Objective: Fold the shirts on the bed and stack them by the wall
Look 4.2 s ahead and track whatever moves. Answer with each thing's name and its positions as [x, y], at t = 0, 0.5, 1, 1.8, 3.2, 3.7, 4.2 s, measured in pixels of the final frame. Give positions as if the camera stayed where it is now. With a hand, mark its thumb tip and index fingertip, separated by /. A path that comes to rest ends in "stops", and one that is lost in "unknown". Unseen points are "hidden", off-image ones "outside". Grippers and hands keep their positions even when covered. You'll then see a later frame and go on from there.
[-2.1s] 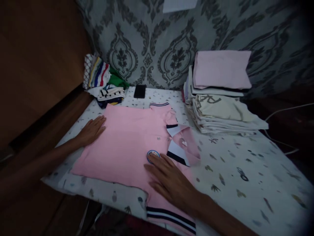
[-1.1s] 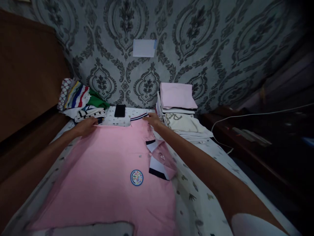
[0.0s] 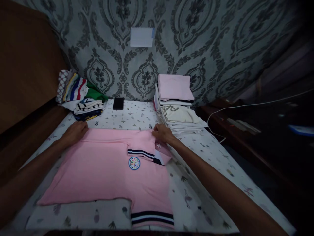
pink polo shirt with navy trim: [118, 165] [117, 165] [116, 165] [116, 164] [117, 153] [114, 153] [116, 150]
left hand: [88, 128]/[87, 130] [87, 126]/[85, 129] [99, 136]/[102, 131] [79, 137]/[77, 140] unknown
right hand: [155, 132]/[154, 132] [155, 131]/[154, 131] [142, 146]/[139, 141] [130, 153]/[127, 148] [155, 154]/[149, 145] [150, 147]/[145, 145] [142, 150]/[135, 143]

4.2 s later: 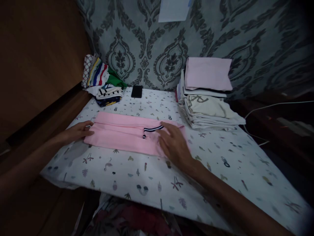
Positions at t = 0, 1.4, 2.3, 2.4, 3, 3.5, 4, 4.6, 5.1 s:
pink polo shirt with navy trim: [133, 135] [140, 138] [137, 133] [136, 133] [132, 134] [131, 134] [131, 134] [137, 134] [139, 133]
right hand: [160, 138]/[153, 131] [185, 163]/[185, 167] [157, 144]/[150, 139] [146, 140]/[142, 133] [136, 136]/[133, 132] [135, 133]/[132, 135] [133, 133]/[130, 134] [117, 136]/[114, 135] [125, 127]/[120, 127]

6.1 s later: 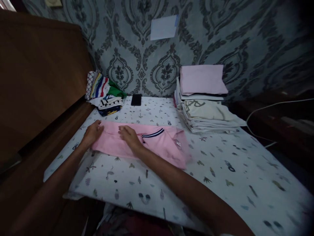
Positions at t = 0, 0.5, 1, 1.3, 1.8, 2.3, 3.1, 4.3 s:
pink polo shirt with navy trim: [140, 142] [150, 144] [150, 143] [150, 144] [151, 145] [152, 145] [151, 144] [155, 143]
left hand: [103, 126]/[103, 125] [139, 127]/[136, 129] [134, 145]/[136, 140] [132, 143]/[135, 140] [137, 140]/[141, 138] [139, 152]/[141, 151] [140, 156]/[144, 151] [150, 132]/[144, 126]
right hand: [120, 128]/[117, 128] [139, 128]/[136, 127] [144, 136]/[141, 124] [143, 131]/[143, 123] [148, 136]/[149, 129] [147, 130]/[150, 127] [151, 131]/[147, 125] [161, 123]/[153, 125]

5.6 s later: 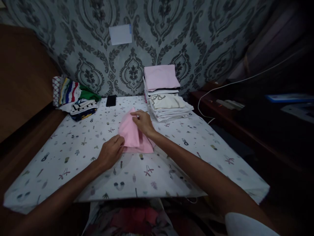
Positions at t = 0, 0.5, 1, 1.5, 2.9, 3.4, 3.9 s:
pink polo shirt with navy trim: [135, 134] [137, 135] [136, 135] [136, 137] [136, 138] [141, 124] [173, 104]
left hand: [121, 144]/[123, 147] [130, 149]/[126, 142] [121, 149]/[124, 150] [130, 140]/[129, 128] [121, 129]/[118, 131] [132, 117]/[133, 108] [164, 93]/[169, 90]
right hand: [134, 118]/[128, 114] [145, 126]/[142, 121] [143, 122]/[139, 118] [137, 125]/[133, 122] [147, 122]/[148, 120] [159, 123]/[157, 119] [180, 109]/[183, 108]

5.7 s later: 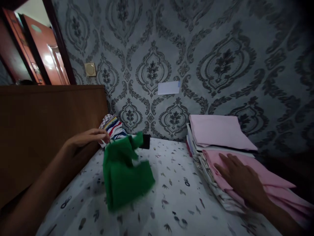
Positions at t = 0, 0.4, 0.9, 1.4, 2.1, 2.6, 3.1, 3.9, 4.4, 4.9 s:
green polo shirt: [125, 172] [136, 195] [131, 207] [119, 182] [128, 195] [126, 189] [156, 193] [150, 207] [149, 211] [136, 227]
left hand: [104, 133]/[106, 133] [106, 128]/[105, 127] [124, 145]/[125, 144] [93, 158]/[93, 153] [122, 215]/[128, 201] [88, 216]/[92, 214] [64, 141]/[63, 137] [103, 179]/[101, 169] [101, 190]/[100, 184] [96, 174]/[93, 175]

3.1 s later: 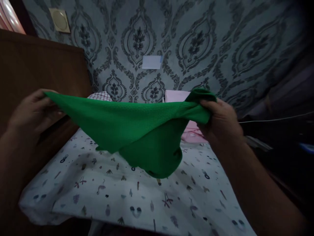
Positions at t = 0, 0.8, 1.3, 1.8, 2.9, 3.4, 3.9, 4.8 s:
green polo shirt: [142, 131] [135, 150] [135, 150] [126, 163] [128, 152] [128, 148] stops
left hand: [60, 100]/[58, 96] [98, 137]/[94, 132] [101, 138]/[98, 138] [91, 135]/[87, 137] [107, 121]/[110, 119] [123, 164]/[127, 163] [133, 149]/[132, 147] [137, 135]/[135, 136]
right hand: [195, 101]/[197, 98] [170, 171]/[172, 161] [172, 170]/[172, 165] [159, 140]/[157, 139] [151, 117]/[150, 113] [159, 182]/[155, 171] [168, 171]/[170, 178] [168, 174]/[158, 166]

